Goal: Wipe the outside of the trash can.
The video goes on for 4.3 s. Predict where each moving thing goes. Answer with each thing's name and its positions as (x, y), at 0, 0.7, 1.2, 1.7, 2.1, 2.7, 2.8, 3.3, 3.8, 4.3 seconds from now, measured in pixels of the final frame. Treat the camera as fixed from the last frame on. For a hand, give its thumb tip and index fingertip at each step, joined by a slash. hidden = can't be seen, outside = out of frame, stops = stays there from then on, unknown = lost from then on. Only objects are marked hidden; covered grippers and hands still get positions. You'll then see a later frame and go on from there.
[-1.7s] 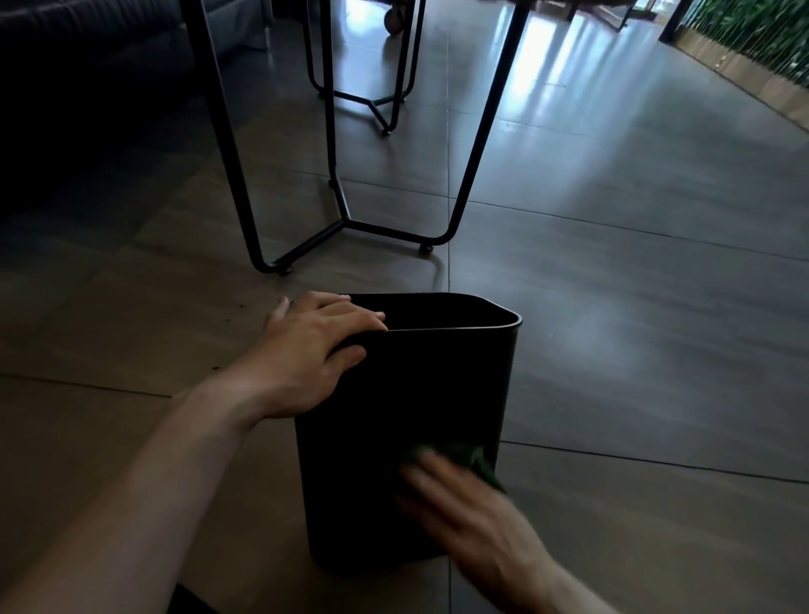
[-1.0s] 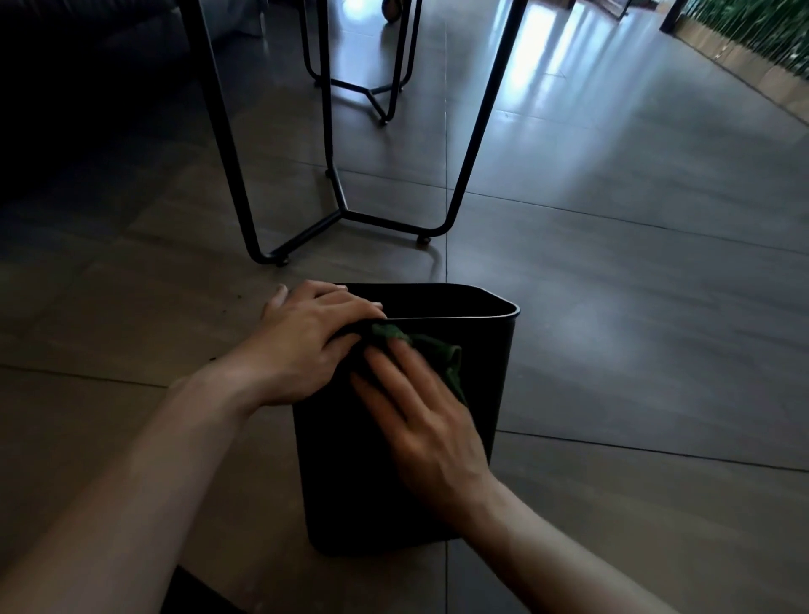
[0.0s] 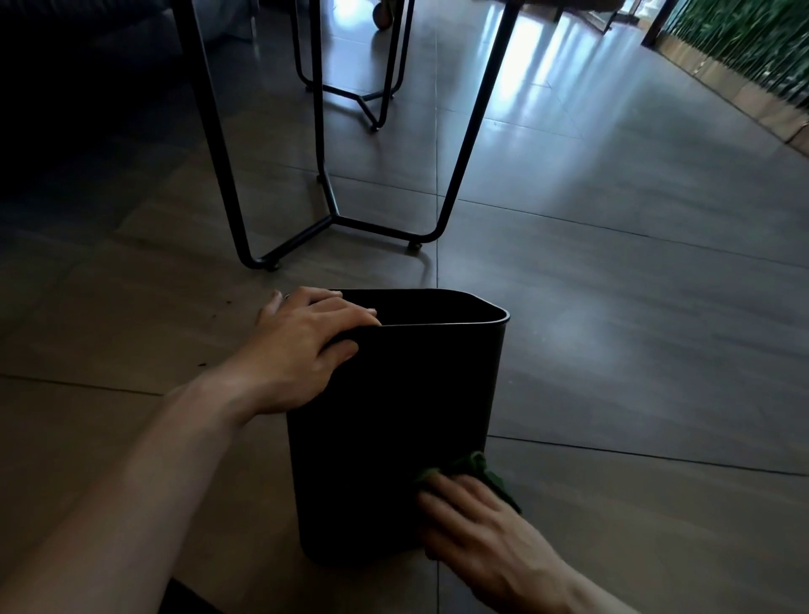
black plastic trash can: (392, 423) (376, 447) (399, 444) (377, 424) (373, 425) (389, 424) stops
green cloth: (468, 487) (558, 391) (549, 392) (460, 301) (406, 444) (399, 474) (412, 365) (413, 352) (419, 359) (378, 520)
left hand: (358, 340)/(387, 323) (318, 350)/(348, 347) (332, 296)/(349, 271) (355, 334)/(366, 275) (343, 337)/(361, 283) (350, 341)/(372, 288) (357, 336)/(375, 288) (362, 339)/(381, 288) (357, 338)/(375, 285) (359, 338)/(376, 283)
right hand: (431, 527)/(419, 517) (517, 356)/(494, 355) (459, 335)/(458, 335) (435, 270)/(482, 245) (363, 522)/(350, 503) (386, 507)/(345, 488) (383, 426)/(366, 369) (388, 413)/(370, 366) (398, 422)/(380, 376) (385, 549)/(355, 523)

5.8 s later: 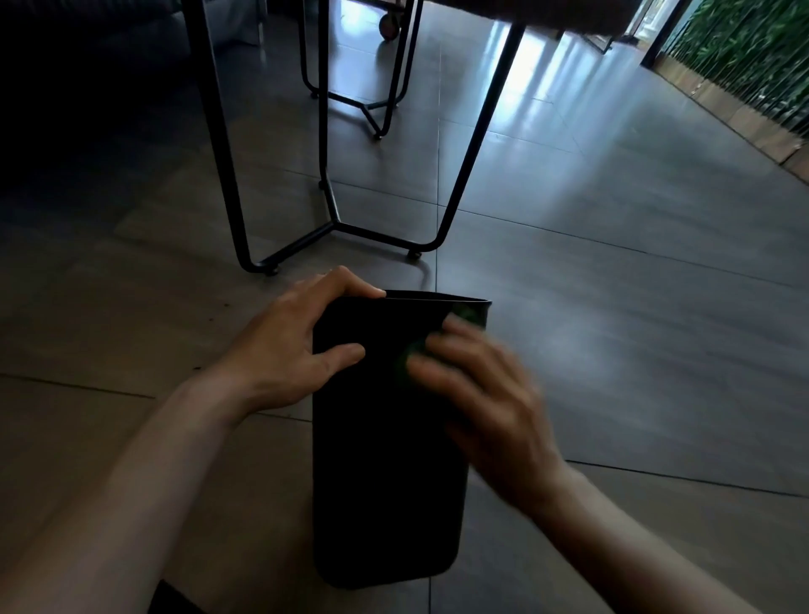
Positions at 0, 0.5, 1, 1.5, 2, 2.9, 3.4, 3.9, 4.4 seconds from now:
black plastic trash can: (394, 436) (396, 435) (394, 436) (408, 414) (386, 419) (371, 397) (375, 389) (364, 394) (340, 386)
green cloth: (445, 348) (436, 402) (440, 399) (438, 562) (610, 453) (533, 414) (530, 413) (500, 410) (522, 390)
left hand: (362, 350)/(378, 298) (367, 356)/(384, 307) (369, 355)/(386, 306) (373, 371)/(391, 324) (368, 315)/(352, 335) (294, 262)/(285, 325) (315, 304)/(286, 302) (332, 334)/(257, 281) (503, 437)/(480, 281)
right hand: (430, 382)/(420, 354) (409, 448)/(384, 425) (409, 435)/(390, 405) (413, 591)/(404, 566) (557, 422)/(580, 419) (502, 362)/(503, 378) (493, 365)/(495, 361) (464, 373)/(480, 340) (504, 326)/(525, 322)

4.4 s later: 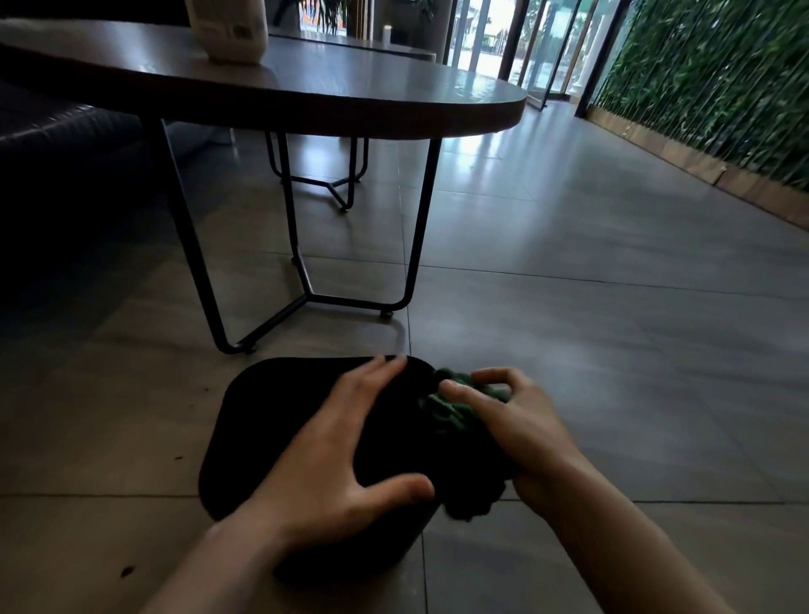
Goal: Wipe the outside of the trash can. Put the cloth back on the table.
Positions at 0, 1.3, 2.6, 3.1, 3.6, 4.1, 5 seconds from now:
green cloth: (465, 441) (496, 370) hidden outside outside (412, 16) outside
left hand: (433, 489)/(404, 352) (452, 358)/(461, 356) unknown
right hand: (439, 384)/(464, 376) (515, 383)/(508, 360) unknown

